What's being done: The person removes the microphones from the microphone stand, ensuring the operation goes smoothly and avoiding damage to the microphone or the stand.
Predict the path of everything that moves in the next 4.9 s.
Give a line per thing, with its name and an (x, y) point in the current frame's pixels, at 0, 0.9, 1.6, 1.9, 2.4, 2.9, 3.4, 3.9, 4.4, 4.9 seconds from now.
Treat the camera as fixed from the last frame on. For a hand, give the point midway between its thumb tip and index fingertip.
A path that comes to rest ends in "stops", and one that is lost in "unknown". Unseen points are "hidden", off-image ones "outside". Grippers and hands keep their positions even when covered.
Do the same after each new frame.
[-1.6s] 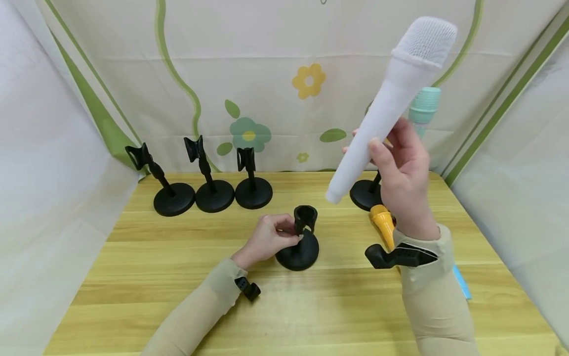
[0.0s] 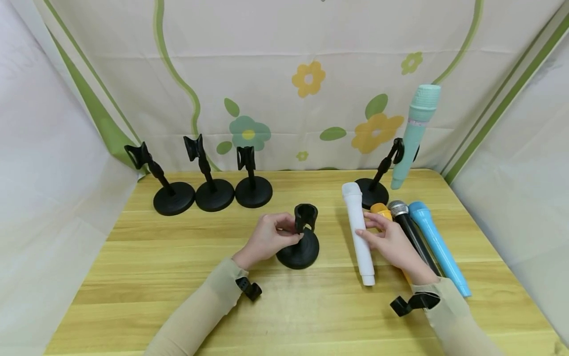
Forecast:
white microphone: (359, 233) (368, 248) (377, 251) stops
black microphone stand with round clip: (300, 235) (300, 235) (300, 235) (300, 235) (300, 235) (300, 235) (300, 235) (296, 212) (294, 181) (292, 171)
right hand: (361, 223) (368, 235) (378, 240) (378, 228) (355, 208) (325, 212) (314, 210) (334, 196) (409, 170) (440, 163)

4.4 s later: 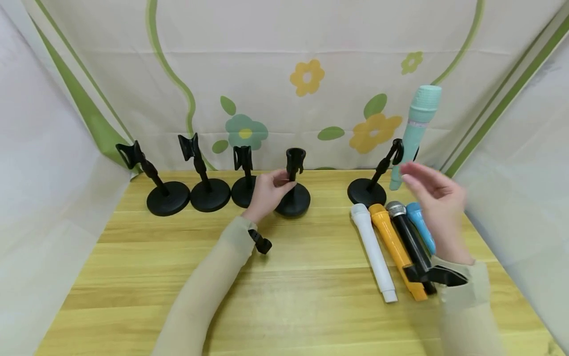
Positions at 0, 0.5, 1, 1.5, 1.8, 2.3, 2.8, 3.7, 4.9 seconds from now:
mint green microphone: (413, 137) (413, 137) (413, 137) (413, 137) (413, 137) (411, 136) (422, 115) (352, 163) (299, 202)
black microphone stand with round clip: (293, 182) (291, 172) (293, 173) (294, 173) (279, 188) stops
black microphone stand with forked clip: (379, 172) (379, 172) (379, 172) (379, 172) (380, 171) (379, 170) (387, 157) (328, 208) (290, 240)
left hand: (295, 178) (293, 166) (294, 167) (293, 167) (293, 167) (287, 176) (286, 188) (302, 217) (294, 238)
right hand: (409, 171) (439, 164) (400, 171) (388, 168) (388, 166) (387, 163) (400, 143) (340, 193) (297, 217)

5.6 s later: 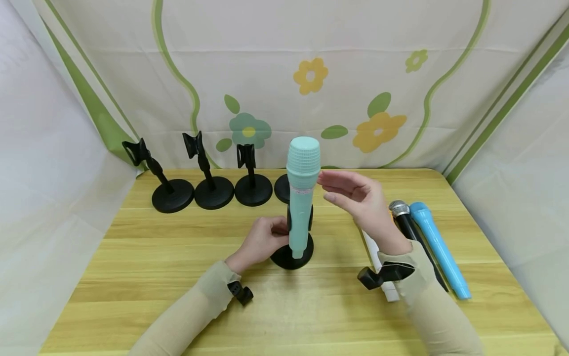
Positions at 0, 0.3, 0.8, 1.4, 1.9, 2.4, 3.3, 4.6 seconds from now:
mint green microphone: (300, 199) (300, 199) (301, 199) (301, 199) (301, 199) (299, 198) (302, 192) (301, 174)
right hand: (326, 184) (322, 178) (304, 189) (298, 194) (298, 193) (296, 191) (300, 179) (301, 159)

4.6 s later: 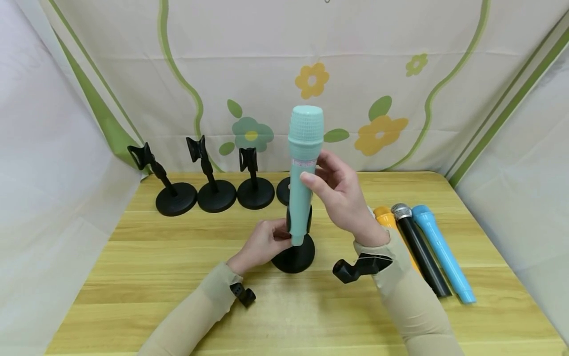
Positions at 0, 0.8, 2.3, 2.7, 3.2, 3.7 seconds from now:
mint green microphone: (302, 177) (302, 164) (304, 153) stops
right hand: (303, 162) (303, 149) (305, 135) (306, 131) (307, 128) (310, 128)

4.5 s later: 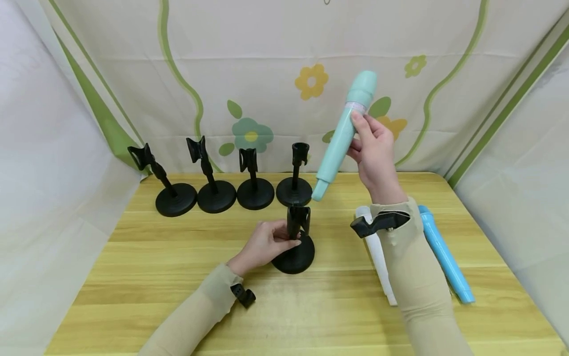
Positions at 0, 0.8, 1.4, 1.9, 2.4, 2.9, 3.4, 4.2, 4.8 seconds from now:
mint green microphone: (344, 135) (344, 195) (344, 242) (349, 254) (352, 257) (354, 257) (357, 264) stops
right hand: (352, 111) (348, 173) (344, 215) (347, 227) (348, 227) (351, 226) (345, 211) (307, 208) (298, 209)

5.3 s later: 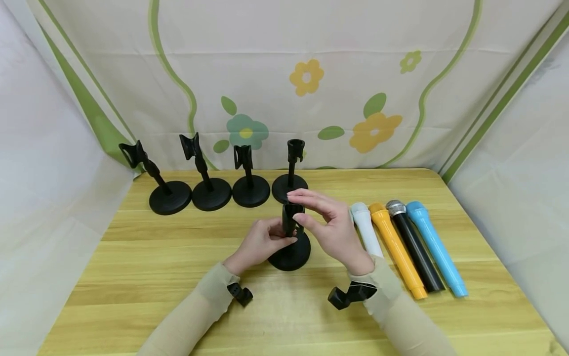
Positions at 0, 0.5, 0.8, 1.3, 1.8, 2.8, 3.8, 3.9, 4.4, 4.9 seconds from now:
black microphone stand with forked clip: (291, 236) (291, 236) (291, 237) (290, 238) (291, 239) (290, 239) (291, 230) (297, 224) (329, 177) (345, 154)
left hand: (295, 236) (295, 236) (296, 236) (295, 237) (296, 238) (296, 237) (300, 230) (305, 222) (336, 178) (352, 152)
right hand: (292, 208) (293, 209) (292, 213) (291, 220) (293, 220) (302, 218) (348, 219) (351, 219) (363, 220) (366, 223)

